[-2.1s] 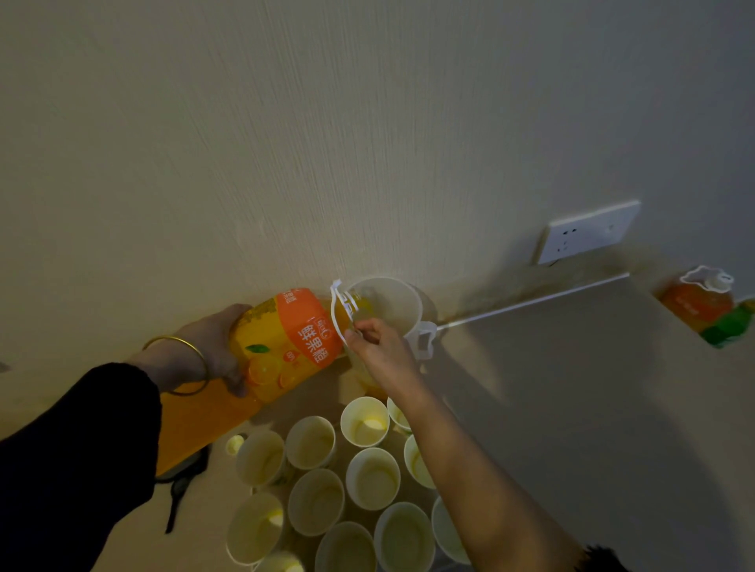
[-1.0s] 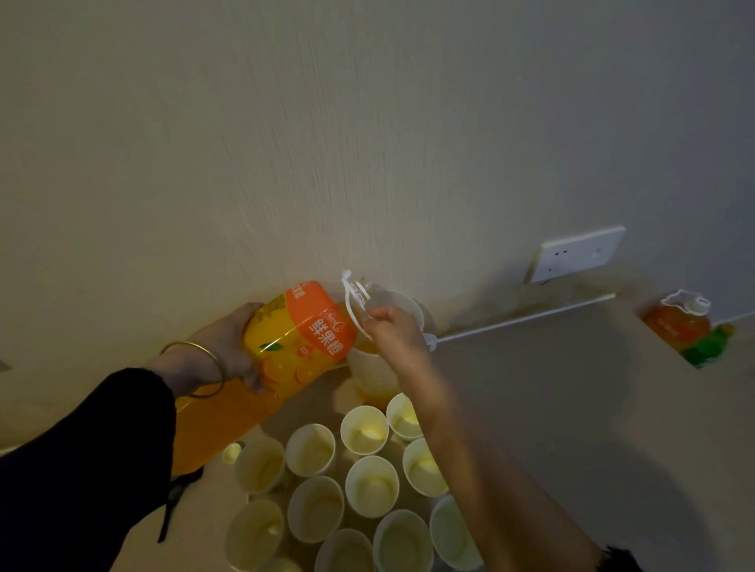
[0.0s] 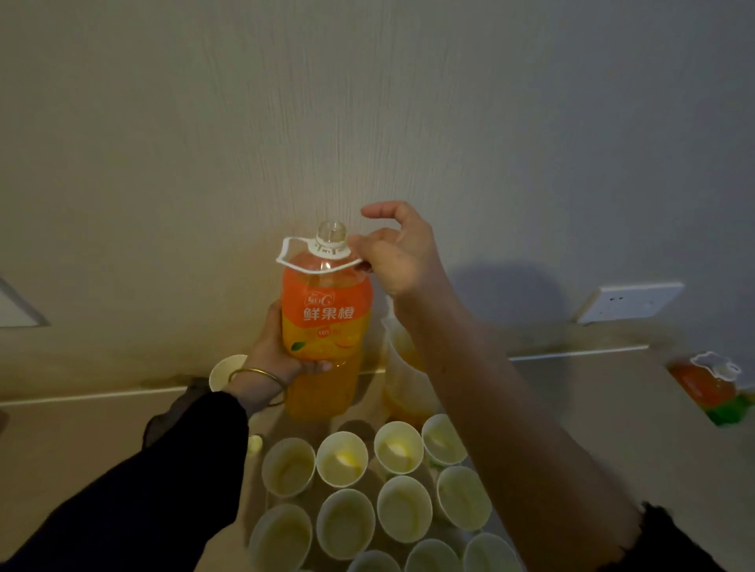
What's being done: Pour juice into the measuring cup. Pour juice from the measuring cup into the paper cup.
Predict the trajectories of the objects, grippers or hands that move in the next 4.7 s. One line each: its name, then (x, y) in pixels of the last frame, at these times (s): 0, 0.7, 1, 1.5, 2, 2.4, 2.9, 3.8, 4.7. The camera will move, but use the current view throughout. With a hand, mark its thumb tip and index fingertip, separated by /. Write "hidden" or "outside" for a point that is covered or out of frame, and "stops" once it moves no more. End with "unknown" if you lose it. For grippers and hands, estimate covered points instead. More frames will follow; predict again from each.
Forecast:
large orange juice bottle: (324, 333) (318, 353) stops
translucent plastic measuring cup: (410, 366) (410, 366) (410, 366) (410, 366) (427, 361) (439, 349) (440, 359) (369, 389) (364, 400)
left hand: (340, 368)/(303, 297) (326, 388)/(302, 343) (330, 385)/(299, 342) (314, 396)/(289, 381) (289, 394)/(290, 401) (279, 397)/(291, 407) (249, 432)/(271, 437) (228, 448)/(252, 454) (223, 452)/(252, 457)
right hand: (350, 241)/(361, 215) (330, 287)/(328, 269) (332, 305)/(334, 288) (470, 335)/(478, 345) (462, 343)/(459, 372) (478, 321)/(479, 347) (480, 303)/(481, 327) (386, 342)/(420, 354) (362, 359)/(403, 369)

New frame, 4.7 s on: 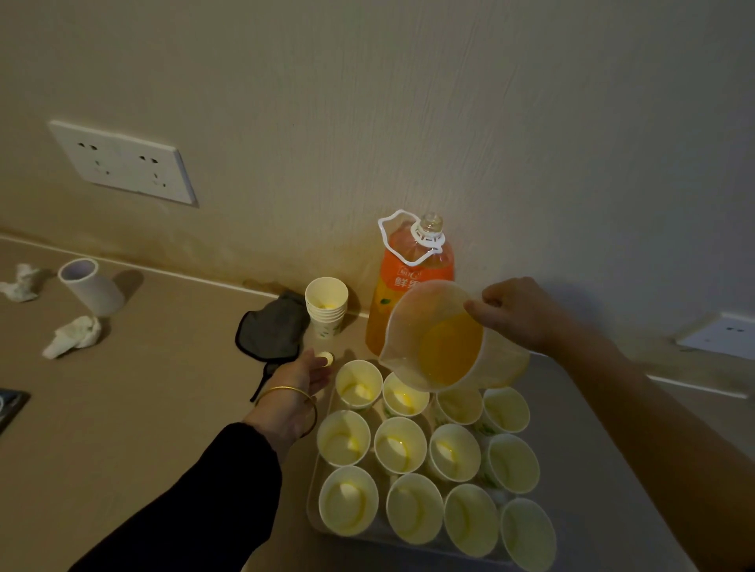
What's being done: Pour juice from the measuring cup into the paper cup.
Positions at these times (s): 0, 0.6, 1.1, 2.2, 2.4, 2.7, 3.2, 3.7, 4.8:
left hand: (313, 349)/(336, 361) (318, 359)/(331, 360) (316, 358)/(330, 370) (322, 356)/(337, 370) (322, 357)/(336, 370) (321, 356)/(338, 369) (316, 364)/(324, 372) (316, 368)/(325, 374) (316, 373)/(330, 383)
right hand: (459, 304)/(501, 322) (447, 307)/(485, 326) (439, 310)/(479, 328) (429, 315)/(466, 322) stops

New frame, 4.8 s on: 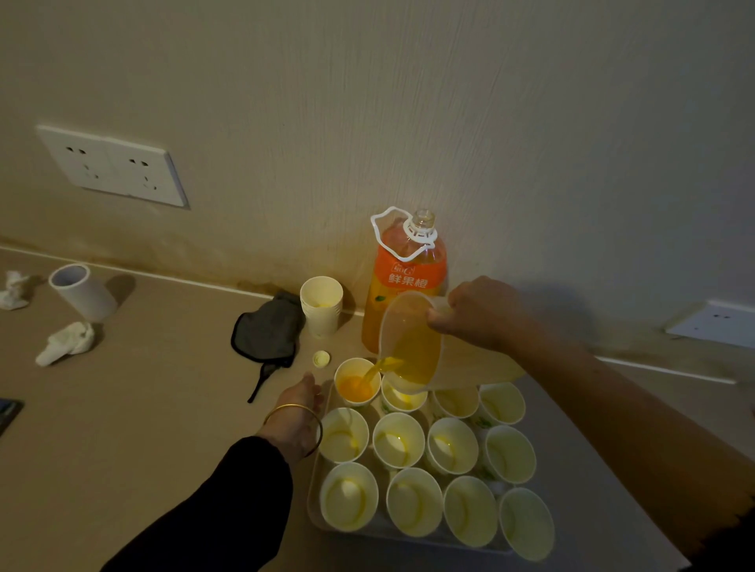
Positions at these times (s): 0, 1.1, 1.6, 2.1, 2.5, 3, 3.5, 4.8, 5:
translucent plastic measuring cup: (441, 347) (441, 348) (441, 348) (440, 348) (441, 347) (440, 348) (440, 348) (484, 343) (486, 346)
left hand: (313, 371)/(327, 381) (314, 370)/(332, 382) (314, 369)/(332, 383) (316, 367)/(326, 378) (319, 364)/(333, 378) (319, 365)/(336, 378) (318, 365)/(336, 378) (332, 342)/(357, 351) (333, 342)/(359, 354)
right hand: (418, 311)/(457, 319) (417, 312)/(455, 320) (415, 311)/(454, 318) (415, 312)/(454, 320) (414, 312)/(452, 319) (414, 312)/(453, 319) (414, 312)/(453, 319) (463, 308)/(508, 320) (466, 310)/(511, 322)

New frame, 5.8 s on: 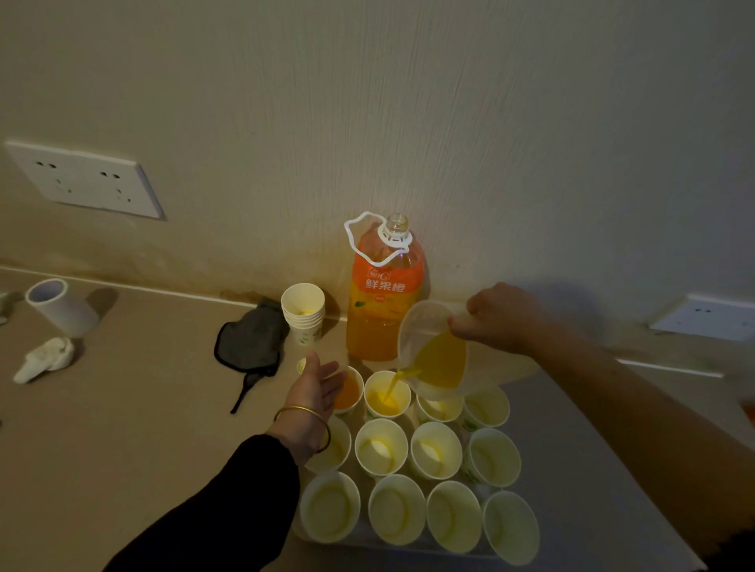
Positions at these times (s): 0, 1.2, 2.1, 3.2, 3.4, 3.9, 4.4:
translucent plastic measuring cup: (461, 351) (465, 358) (468, 363) stops
left hand: (315, 353)/(344, 364) (324, 353)/(352, 367) stops

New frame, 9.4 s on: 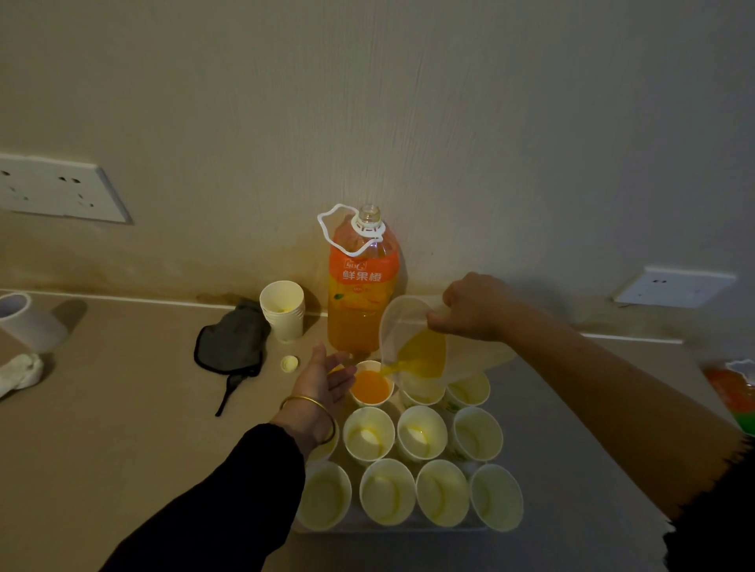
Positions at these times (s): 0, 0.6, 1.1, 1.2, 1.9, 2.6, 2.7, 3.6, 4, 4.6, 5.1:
translucent plastic measuring cup: (444, 344) (494, 345) (517, 361) (516, 361) (506, 364) (502, 363) stops
left hand: (320, 342)/(353, 353) (365, 336)/(391, 355) (375, 339)/(400, 357) (376, 339)/(401, 357) (378, 341)/(407, 356) (375, 340)/(402, 355) (374, 339)/(402, 355) (375, 339)/(403, 354) (376, 338)/(403, 351) (376, 337)/(404, 354) (369, 340)/(395, 354)
right hand: (418, 312)/(460, 318) (479, 301)/(523, 317) (494, 314)/(536, 335) (492, 314)/(532, 335) (480, 321)/(524, 336) (475, 321)/(519, 333) (473, 322)/(516, 333) (472, 322)/(514, 329) stops

